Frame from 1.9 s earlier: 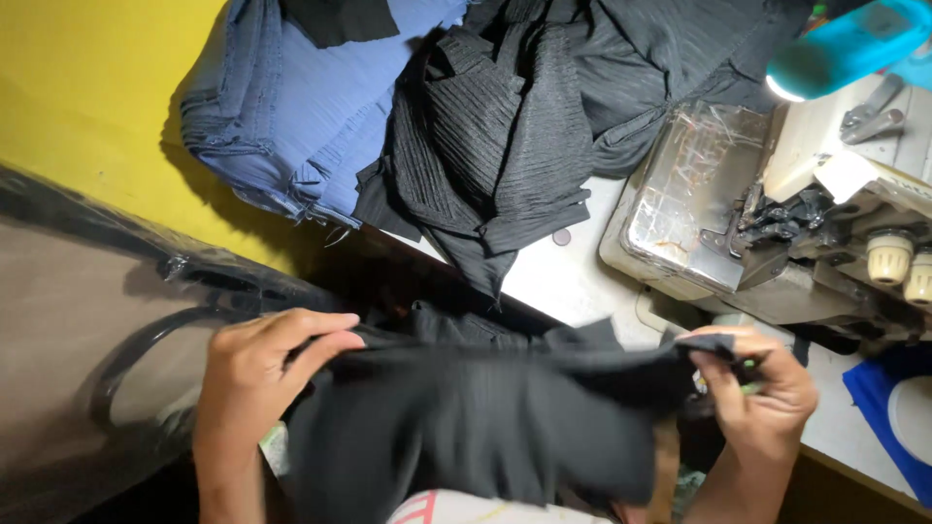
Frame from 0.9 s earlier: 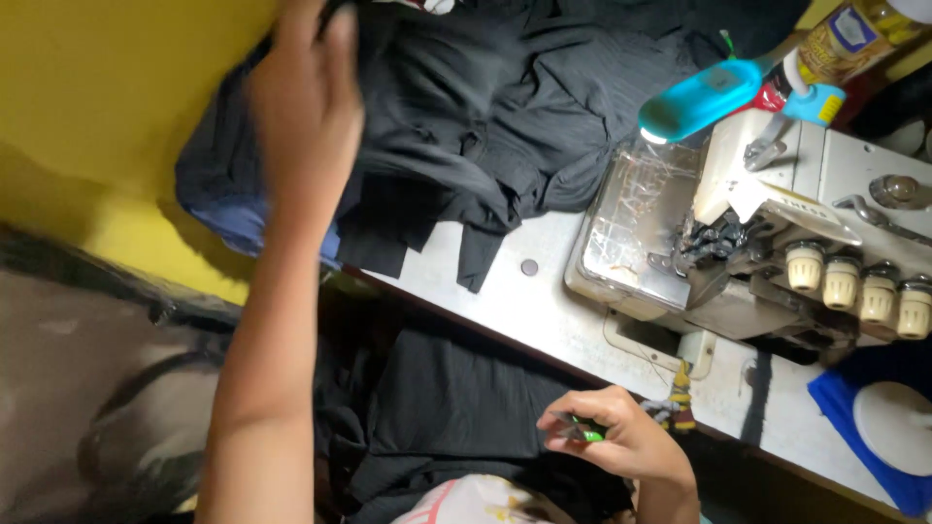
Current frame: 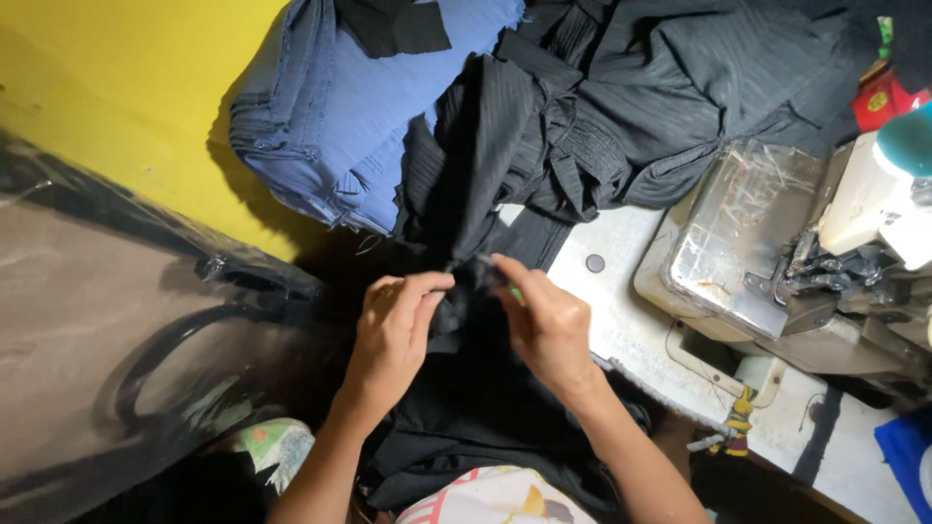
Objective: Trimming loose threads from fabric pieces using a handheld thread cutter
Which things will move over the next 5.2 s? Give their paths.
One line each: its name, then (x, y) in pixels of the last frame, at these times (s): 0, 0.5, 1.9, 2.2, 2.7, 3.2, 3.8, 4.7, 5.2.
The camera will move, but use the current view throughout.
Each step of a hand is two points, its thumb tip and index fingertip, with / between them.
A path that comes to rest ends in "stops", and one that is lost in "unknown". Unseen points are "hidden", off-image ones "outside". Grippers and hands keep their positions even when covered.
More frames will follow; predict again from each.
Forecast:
green-handled thread snips: (511, 290) (517, 218) (735, 508) (717, 458) (679, 398) (516, 309) (566, 314) (550, 277) (660, 348)
black ribbed fabric piece: (463, 204) (480, 178) (558, 442) (523, 410) stops
black ribbed fabric piece: hidden hidden (511, 146) (495, 161) (507, 161) (475, 220) (479, 218) (475, 212) (514, 238)
left hand: (445, 296)/(455, 272) (478, 250)/(469, 237) (451, 474)/(431, 451) (568, 224)/(559, 210) (497, 183)/(504, 183) (459, 289)/(465, 293) (498, 272)/(498, 268) (494, 269)/(499, 265) (410, 218)/(411, 208)
right hand: (498, 287)/(494, 259) (523, 223)/(523, 202) outside/(696, 513) (671, 464)/(665, 458) (639, 416)/(633, 379) (514, 315)/(517, 282) (554, 322)/(571, 295) (554, 292)/(558, 267) (657, 321)/(651, 290)

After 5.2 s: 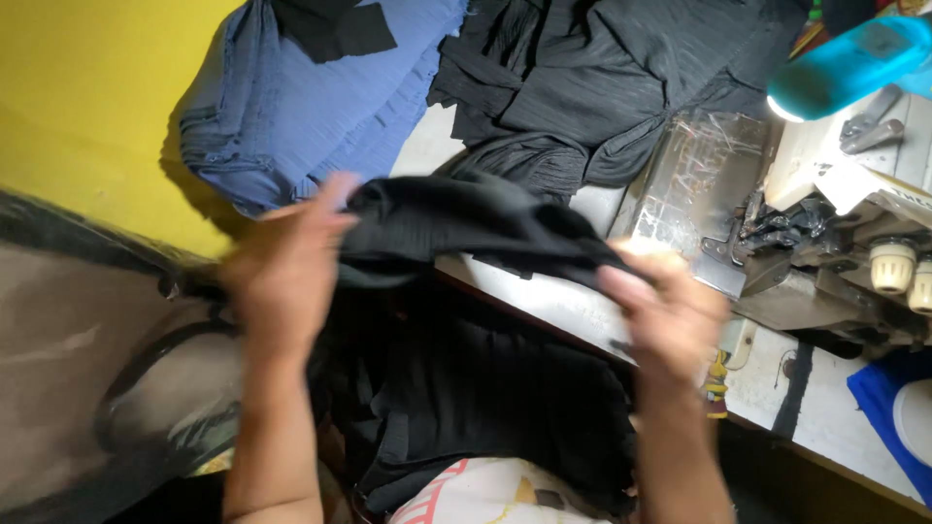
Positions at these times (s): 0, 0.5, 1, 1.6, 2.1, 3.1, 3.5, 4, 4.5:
green-handled thread snips: (619, 317) (794, 410) (677, 409) (585, 302) (501, 267) (577, 248) (553, 209) (555, 242) (688, 470)
black ribbed fabric piece: (466, 226) (504, 422) (477, 391) (477, 391) (477, 391) (477, 391) (477, 391) (477, 391) hidden
black ribbed fabric piece: (521, 164) (521, 164) (483, 210) (488, 200) (461, 203) (458, 199) (447, 201) (456, 218) (505, 398)
left hand: (356, 213)/(355, 204) (385, 375)/(323, 387) (561, 273)/(555, 232) (474, 251)/(467, 247) (471, 264)/(459, 261) (508, 248)/(508, 243) (488, 246)/(499, 237) (450, 219)/(460, 197) (421, 457)/(443, 385)
right hand: (614, 292)/(603, 262) (727, 404)/(740, 404) (637, 417)/(629, 407) (571, 319)/(584, 278) (513, 285)/(509, 259) (567, 261)/(591, 241) (550, 230)/(561, 206) (539, 240)/(545, 242) (659, 499)/(672, 491)

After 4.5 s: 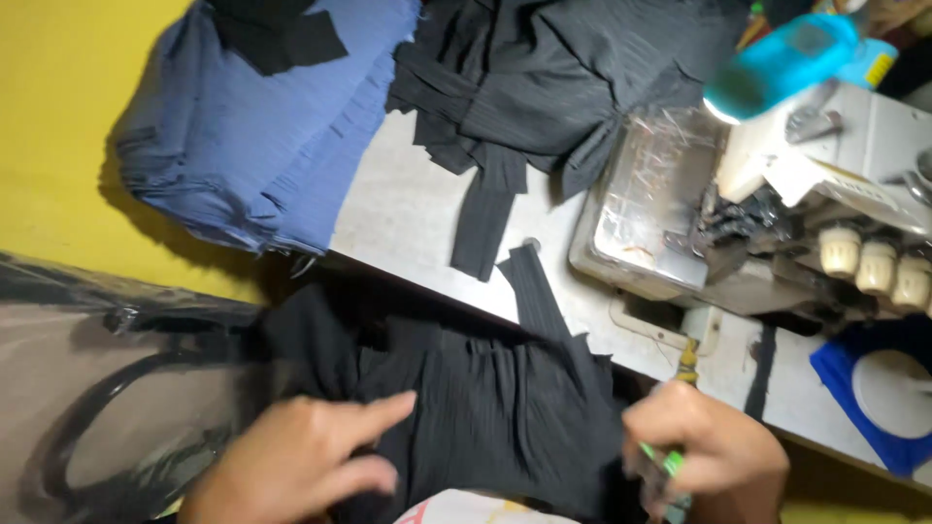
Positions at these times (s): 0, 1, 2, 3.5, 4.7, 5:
green-handled thread snips: (660, 469) (548, 420) hidden (594, 425) (550, 274) (551, 257)
black ribbed fabric piece: (481, 408) (436, 427) (436, 427) hidden hidden hidden
black ribbed fabric piece: hidden (427, 251) (374, 251) (469, 422) stops
black ribbed fabric piece: hidden hidden hidden (455, 131) (426, 253) (438, 246)
left hand: (397, 476)/(416, 400) (410, 342)/(362, 329) (421, 320)/(391, 272) (464, 174)/(439, 156) (480, 307)/(461, 248) (488, 281)/(486, 265)
right hand: (632, 502)/(646, 490) (541, 474)/(513, 392) (448, 249)/(442, 228) (568, 468)/(558, 458) (540, 291)/(555, 263) (550, 273)/(563, 251)

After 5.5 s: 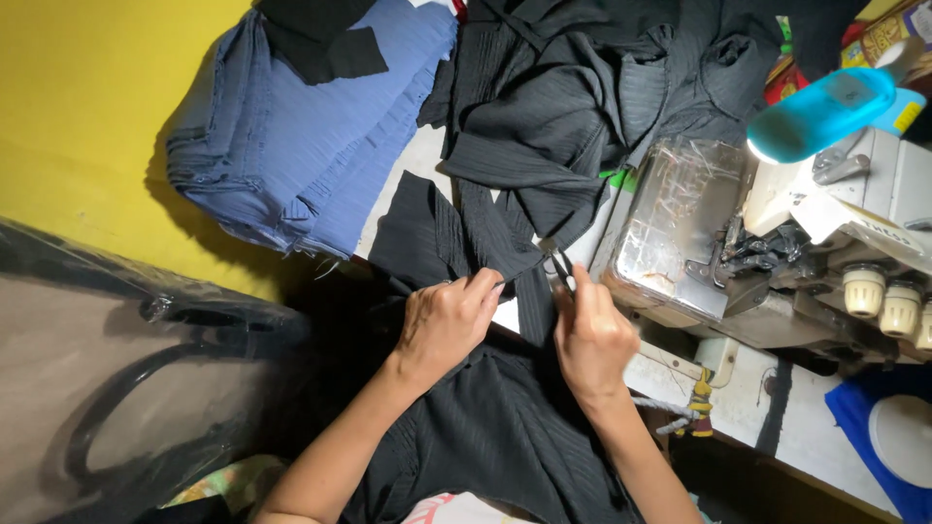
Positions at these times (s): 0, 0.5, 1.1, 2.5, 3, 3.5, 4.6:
green-handled thread snips: (564, 271) (558, 293) (611, 510) (456, 278) (466, 260) (475, 243) (554, 443)
black ribbed fabric piece: (459, 255) (468, 274) (470, 428) (470, 428) (470, 428) (470, 428) hidden
black ribbed fabric piece: (524, 153) (524, 153) (524, 153) (428, 275) (437, 264) (437, 274) (486, 422)
black ribbed fabric piece: hidden hidden hidden (476, 82) (476, 82) (476, 82) (497, 94)
left hand: (495, 290)/(495, 285) (479, 279)/(484, 275) (518, 352)/(529, 328) (385, 300)/(399, 293) (458, 261)/(434, 232) (436, 255)/(428, 254) (544, 133)/(516, 125)
right hand: (564, 288)/(576, 268) (533, 296)/(546, 283) outside/(588, 518) (469, 288)/(472, 274) (508, 215)/(524, 199) (469, 259)/(480, 237) (534, 451)/(544, 455)

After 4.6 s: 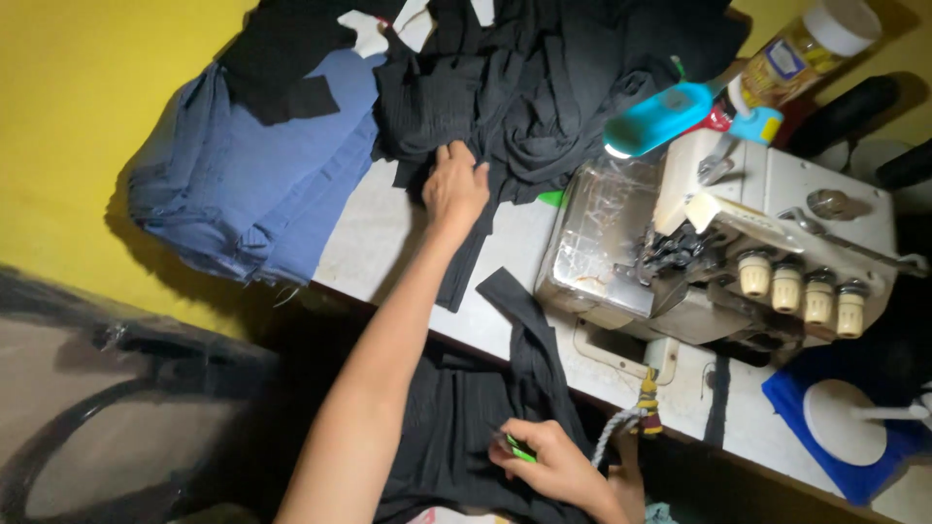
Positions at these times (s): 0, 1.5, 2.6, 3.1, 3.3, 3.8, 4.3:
green-handled thread snips: (515, 447) (427, 230) (615, 400) (499, 466) (521, 453) (582, 405) (450, 333)
black ribbed fabric piece: (444, 131) (384, 283) (397, 303) (450, 420) (443, 417) stops
black ribbed fabric piece: hidden hidden (421, 165) (421, 165) (421, 165) (442, 156) (412, 246)
left hand: (489, 163)/(464, 157) (382, 273)/(367, 255) (314, 404)/(324, 371) (391, 518)/(390, 489) (400, 498)/(398, 474) (409, 145)/(404, 149) (395, 326)/(393, 324)
right hand: (497, 456)/(506, 459) (432, 240)/(433, 212) (590, 378)/(598, 410) (513, 474)/(521, 470) (523, 453)/(524, 446) (542, 406)/(549, 382) (458, 340)/(456, 308)

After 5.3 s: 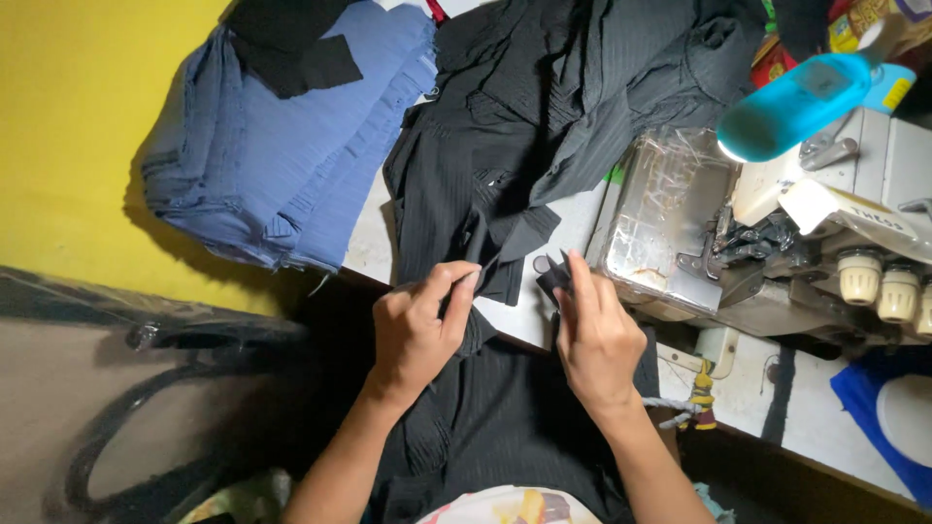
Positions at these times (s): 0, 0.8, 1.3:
green-handled thread snips: (562, 275) (538, 291) outside
black ribbed fabric piece: (459, 218) (466, 223) (530, 428)
left hand: (473, 276)/(479, 271) (480, 293)/(486, 291) (402, 504)/(427, 451)
right hand: (558, 288)/(573, 252) (496, 314)/(532, 236) outside

